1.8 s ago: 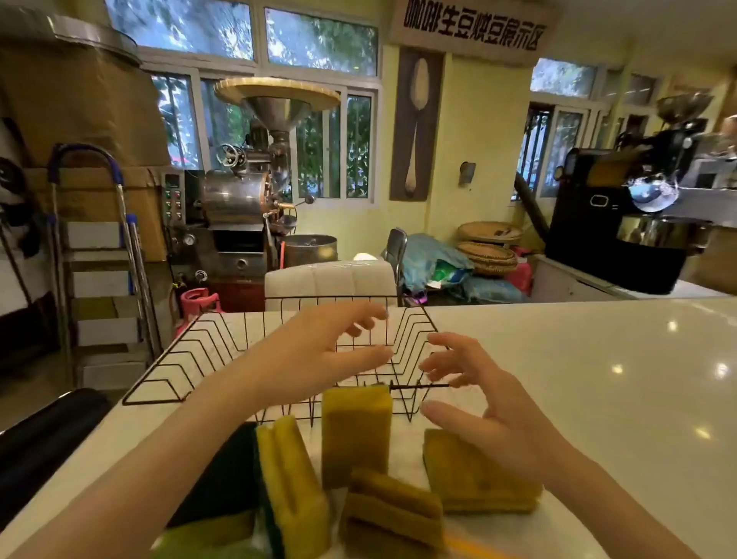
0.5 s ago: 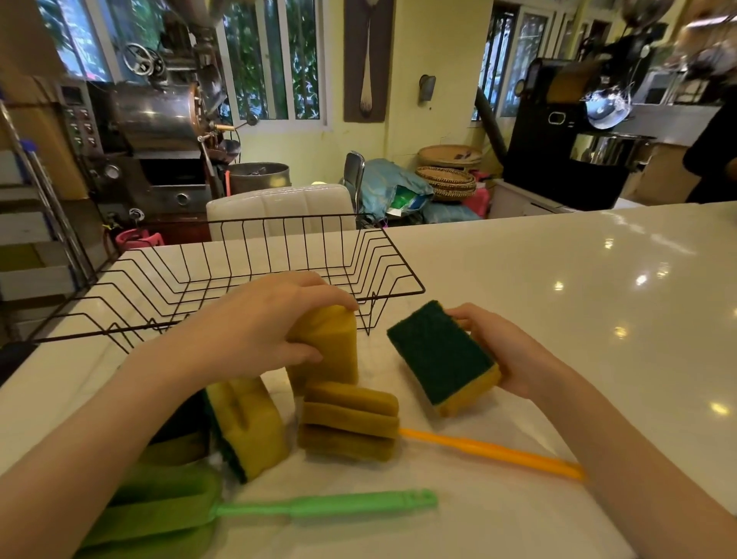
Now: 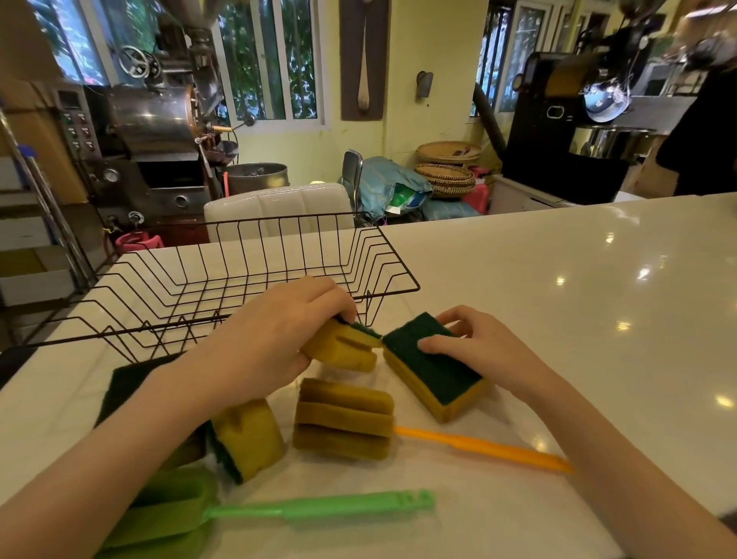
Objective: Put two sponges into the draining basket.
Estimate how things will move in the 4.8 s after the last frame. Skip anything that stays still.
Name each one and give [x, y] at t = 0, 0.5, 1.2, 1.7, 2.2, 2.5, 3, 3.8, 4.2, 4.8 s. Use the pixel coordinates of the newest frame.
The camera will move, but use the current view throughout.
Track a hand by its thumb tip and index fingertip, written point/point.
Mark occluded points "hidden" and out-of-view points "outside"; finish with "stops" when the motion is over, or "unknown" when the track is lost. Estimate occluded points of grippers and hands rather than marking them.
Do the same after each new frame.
yellow sponge with green scouring pad: [341, 342] [335, 353] [332, 357] [350, 276] [298, 216] [291, 255] [288, 268] stops
yellow sponge with green scouring pad: [436, 365] [432, 364] [433, 362] [456, 295] [378, 208] [345, 217] [333, 251] [335, 267] stops
left hand: [319, 356]/[362, 317] [324, 379]/[343, 359] [347, 370]/[343, 333] [346, 292]/[348, 256] [306, 227]/[287, 205] [310, 254]/[290, 238] [313, 263]/[289, 254] [313, 265]/[288, 253] [310, 264]/[284, 254] [282, 262]/[275, 255]
right hand: [410, 337]/[427, 318] [416, 335]/[416, 311] [409, 356]/[418, 319] [438, 279]/[452, 250] [367, 185]/[393, 174] [321, 202]/[349, 189] [306, 239]/[331, 229] [310, 251]/[331, 246] [306, 248]/[325, 240] [326, 248]/[326, 247]

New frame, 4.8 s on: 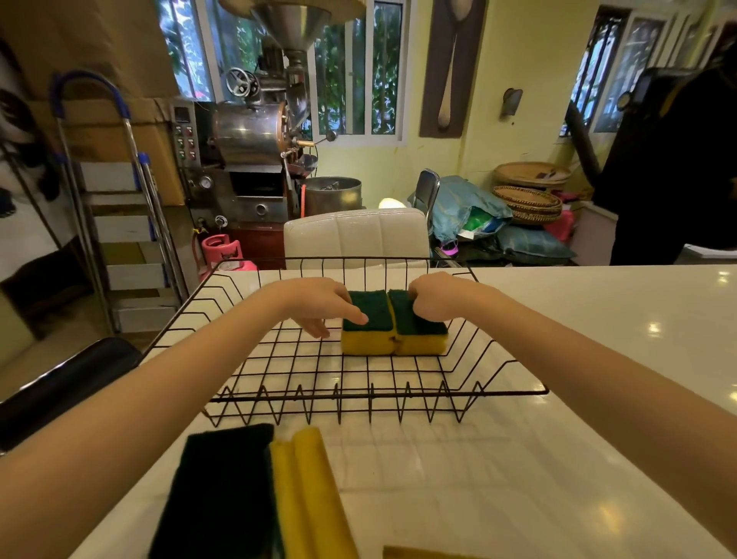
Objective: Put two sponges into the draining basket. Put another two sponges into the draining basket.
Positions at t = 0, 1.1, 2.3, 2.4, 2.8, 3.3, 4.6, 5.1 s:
yellow sponge with dark green scouring pad: [217, 496] [236, 476] [234, 482] [233, 483] [222, 486] [220, 412] [262, 323] [263, 326]
yellow sponge with green scouring pad: [311, 497] [323, 489] [321, 479] [319, 480] [333, 481] [341, 396] [314, 293] [321, 318]
left hand: [367, 317]/[358, 303] [256, 558]/[270, 466] outside/[247, 469] outside/[245, 469] outside/[242, 465] [181, 525]/[195, 388] [275, 341]/[286, 298] [272, 341]/[286, 299]
right hand: [416, 303]/[413, 298] outside/[229, 486] outside/[298, 488] outside/[291, 493] outside/[289, 488] [354, 502]/[334, 398] [301, 308]/[300, 268] [307, 336]/[301, 297]

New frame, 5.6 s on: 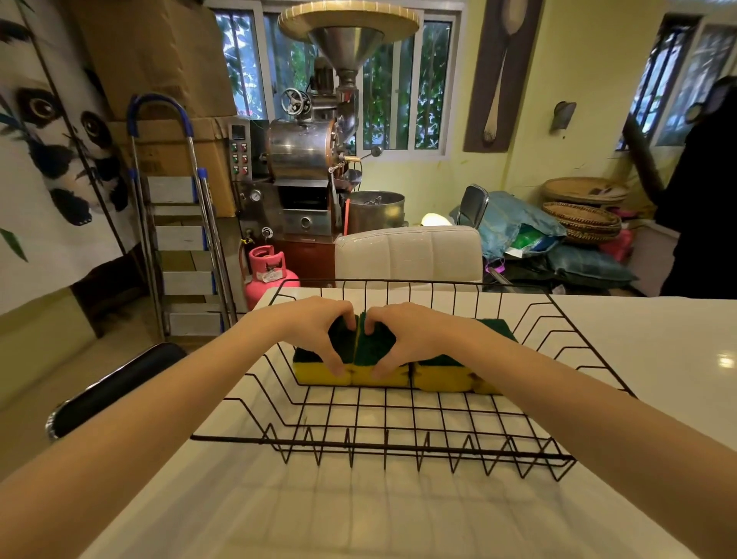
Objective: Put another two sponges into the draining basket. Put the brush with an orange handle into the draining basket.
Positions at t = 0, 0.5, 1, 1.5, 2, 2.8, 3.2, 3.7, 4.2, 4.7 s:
sponge brush with orange handle: outside outside outside outside outside [477, 397] [459, 298] [511, 274] [456, 345] [456, 391]
left hand: [347, 369]/[357, 328] [370, 386]/[376, 342] outside/[603, 407] outside outside [451, 429]/[462, 351] [382, 252]/[398, 251] [418, 339]/[436, 319] [364, 362]/[381, 350] [369, 380]/[380, 383]
right hand: [368, 373]/[363, 333] [387, 371]/[371, 326] [530, 478]/[512, 368] outside outside [526, 390]/[506, 381] [478, 294]/[464, 280] [453, 302]/[450, 294] [497, 340]/[468, 293] [505, 414]/[495, 374]

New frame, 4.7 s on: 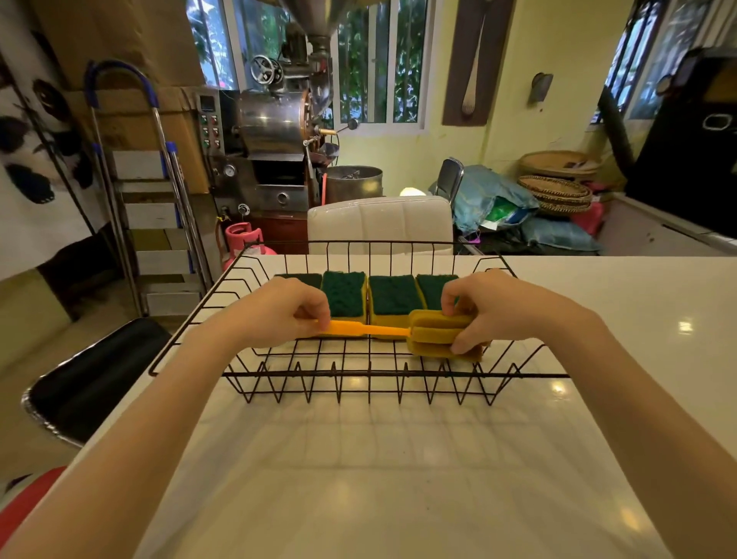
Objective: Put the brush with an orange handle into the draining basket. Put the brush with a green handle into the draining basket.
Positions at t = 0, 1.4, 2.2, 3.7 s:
sponge brush with orange handle: [402, 332] [399, 363] stops
sponge brush with green handle: outside outside [354, 531] [342, 363]
left hand: [325, 328]/[335, 329] outside/[343, 469] outside/[307, 461] [291, 368]/[304, 336]
right hand: [447, 352]/[441, 318] outside/[330, 484] [360, 552]/[351, 529] [369, 323]/[376, 373]

